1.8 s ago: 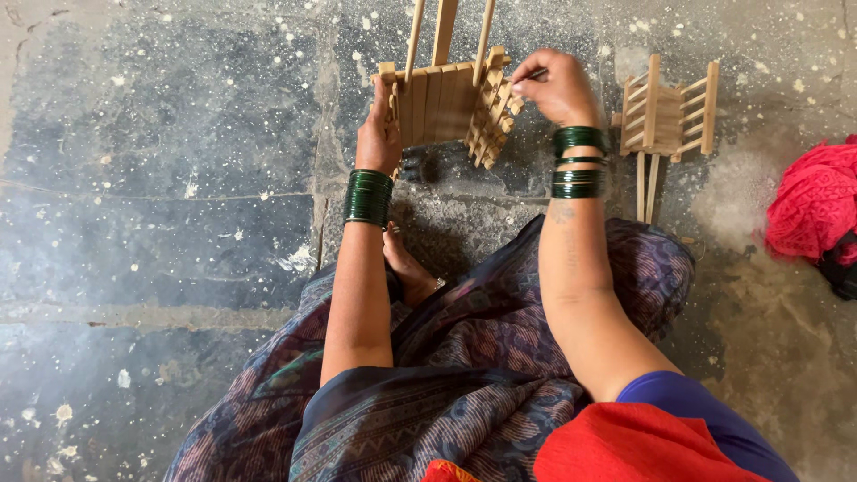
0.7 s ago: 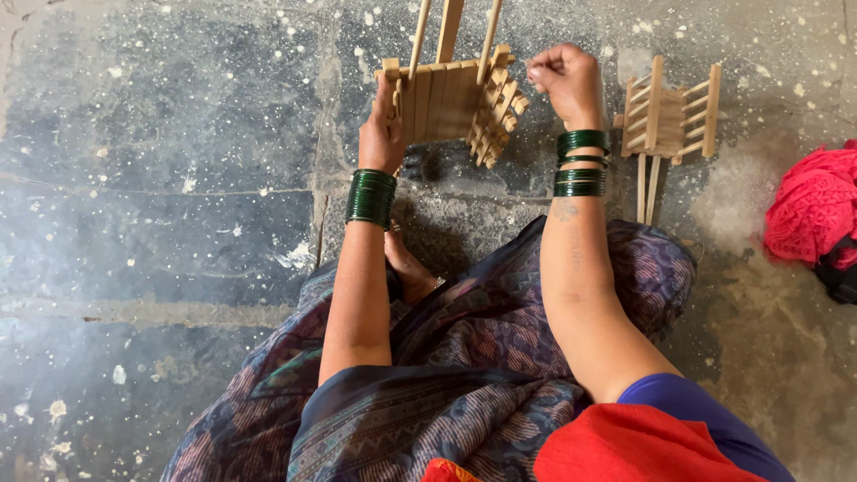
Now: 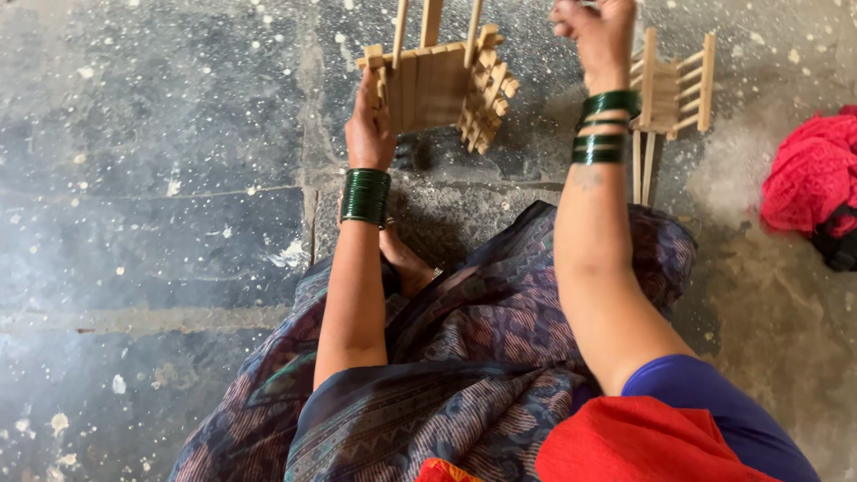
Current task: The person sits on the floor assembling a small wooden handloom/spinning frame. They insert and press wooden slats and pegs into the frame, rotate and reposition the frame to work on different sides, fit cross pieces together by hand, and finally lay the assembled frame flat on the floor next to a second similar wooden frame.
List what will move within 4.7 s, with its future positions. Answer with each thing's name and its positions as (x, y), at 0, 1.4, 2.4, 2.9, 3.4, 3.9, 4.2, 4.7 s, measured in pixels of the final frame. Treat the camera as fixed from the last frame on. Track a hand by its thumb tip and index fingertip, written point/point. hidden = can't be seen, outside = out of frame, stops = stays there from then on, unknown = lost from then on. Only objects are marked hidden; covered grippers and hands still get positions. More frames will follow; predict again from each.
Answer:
large wooden slatted frame with long poles: (431, 83) (431, 79) (430, 78) (427, 76) (422, 73) stops
left hand: (379, 106)/(363, 59) (379, 99)/(367, 54) (382, 105)/(369, 58) (378, 101)/(366, 54) (419, 164)/(378, 124) (471, 223)/(453, 235) (457, 206)/(443, 211) (418, 208)/(413, 210)
right hand: outside outside (420, 47)/(416, 49) (419, 45)/(414, 51) (414, 29)/(406, 36) (413, 6)/(395, 14) (413, 2)/(394, 7) (407, 6)/(390, 14)

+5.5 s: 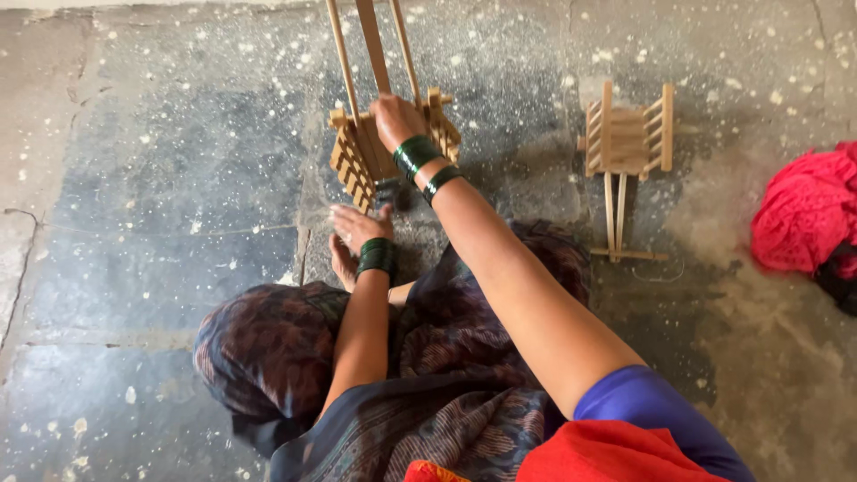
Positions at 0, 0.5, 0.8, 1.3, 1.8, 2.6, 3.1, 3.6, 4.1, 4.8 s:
large wooden slatted frame with long poles: (388, 131) (406, 132) (420, 131) (431, 138) (433, 136) (419, 135) (420, 140) (423, 135) stops
left hand: (390, 200)/(322, 199) (373, 163)/(354, 148) (391, 160)/(377, 141) (404, 173)/(393, 147) (409, 173)/(392, 135) (385, 175)/(378, 145) (387, 186)/(378, 154) (385, 181)/(382, 159) (387, 180)/(381, 152) (385, 181)/(382, 152)
right hand: (375, 98)/(373, 115) (398, 117)/(391, 121) (417, 109)/(412, 112) (439, 116)/(430, 118) (431, 113)/(429, 115) (422, 107)/(418, 111) (438, 121)/(433, 119) (459, 41)/(454, 37) (457, 22)/(454, 21) (470, 50)/(468, 44)

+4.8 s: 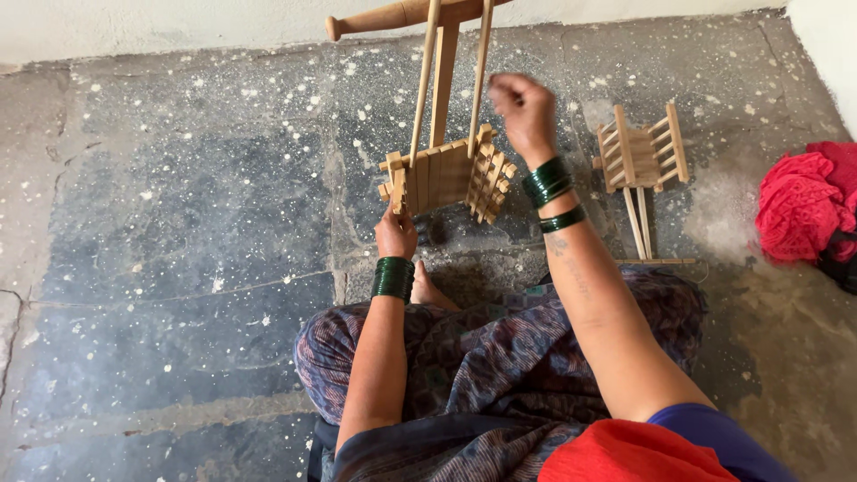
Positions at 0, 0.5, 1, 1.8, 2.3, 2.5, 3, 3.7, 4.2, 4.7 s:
left hand: (404, 214)/(398, 186) (403, 216)/(398, 190) (404, 212)/(401, 197) (402, 212)/(399, 203) (400, 217)/(395, 201) (400, 216)/(396, 205) (399, 215)/(395, 204) (399, 214)/(393, 198) stops
right hand: (493, 84)/(491, 79) outside/(500, 6) (522, 51)/(517, 67) (491, 117)/(490, 118) (511, 163)/(507, 154) (511, 162)/(508, 158) (515, 159)/(508, 158) (521, 154)/(516, 153) (516, 184)/(513, 179) (509, 195)/(511, 191)

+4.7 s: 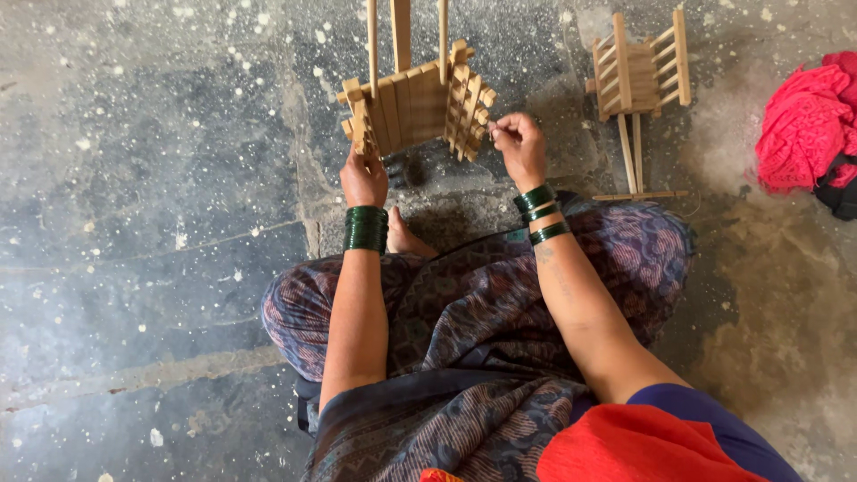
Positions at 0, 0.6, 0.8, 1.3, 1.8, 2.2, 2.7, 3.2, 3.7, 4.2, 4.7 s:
left hand: (372, 150)/(365, 133) (371, 150)/(366, 133) (372, 152)/(367, 136) (372, 151)/(365, 134) (371, 152)/(364, 136) (374, 151)/(361, 125) (380, 158)/(362, 116) (392, 146)/(367, 120) (392, 140)/(367, 114) stops
right hand: (493, 126)/(495, 122) (489, 134)/(490, 132) (486, 143)/(487, 139) (486, 152)/(480, 147) (482, 159)/(477, 155) (440, 168)/(437, 167) (393, 151)/(392, 145) (375, 148)/(368, 148) (392, 109)/(386, 110) (403, 101)/(397, 101) (396, 98)/(391, 98)

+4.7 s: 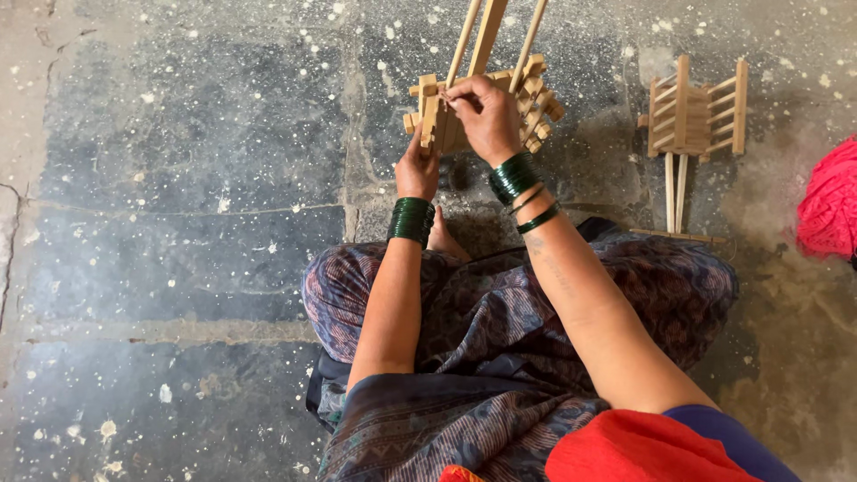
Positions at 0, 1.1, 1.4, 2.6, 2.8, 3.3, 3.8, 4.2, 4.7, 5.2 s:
left hand: (437, 144)/(420, 112) (431, 150)/(418, 114) (431, 150)/(419, 114) (434, 128)/(393, 102) (437, 135)/(399, 102) (435, 144)/(405, 109) (432, 150)/(406, 110) (436, 147)/(409, 107) (440, 147)/(422, 105) (440, 151)/(424, 105)
right hand: (452, 102)/(447, 102) (457, 113)/(454, 108) (465, 74)/(462, 70) (496, 139)/(494, 137) (501, 157)/(501, 158) (500, 172)/(504, 166) (497, 183)/(491, 176) (489, 104)/(487, 101) outside/(503, 2) (487, 74)/(479, 79)

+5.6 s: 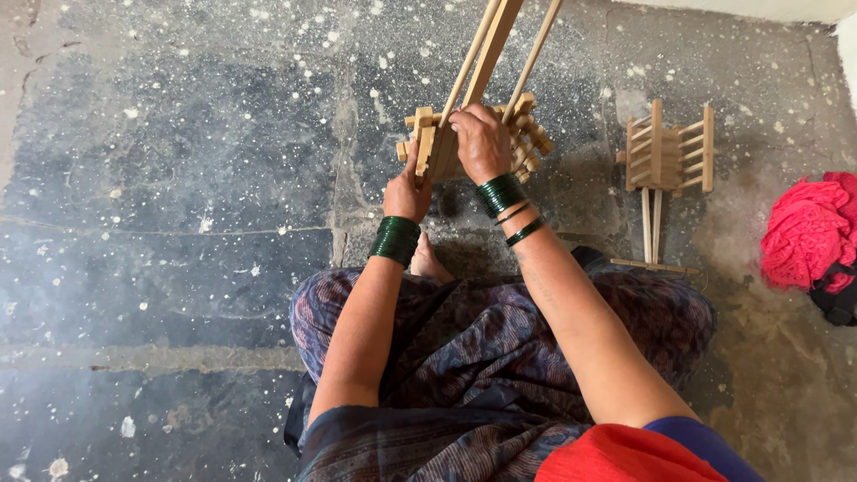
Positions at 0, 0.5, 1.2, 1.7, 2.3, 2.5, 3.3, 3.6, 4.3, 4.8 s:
large wooden slatted frame with long poles: (465, 137) (466, 133) (465, 135) (466, 132) (489, 130) (492, 134) (464, 164) (461, 167) stops
left hand: (428, 173)/(412, 131) (429, 171)/(414, 134) (425, 173)/(411, 141) (432, 177)/(417, 143) (458, 172)/(442, 138) (419, 155)/(391, 138) (391, 168)/(363, 141) (390, 171)/(364, 143) stops
right hand: (458, 118)/(454, 118) (471, 115)/(470, 106) (472, 118)/(470, 109) (467, 102)/(462, 92) (496, 76)/(493, 83) (544, 68)/(534, 74) (542, 132)/(539, 129) (543, 138)/(535, 133) (555, 179)/(554, 173) (525, 169)/(523, 162)

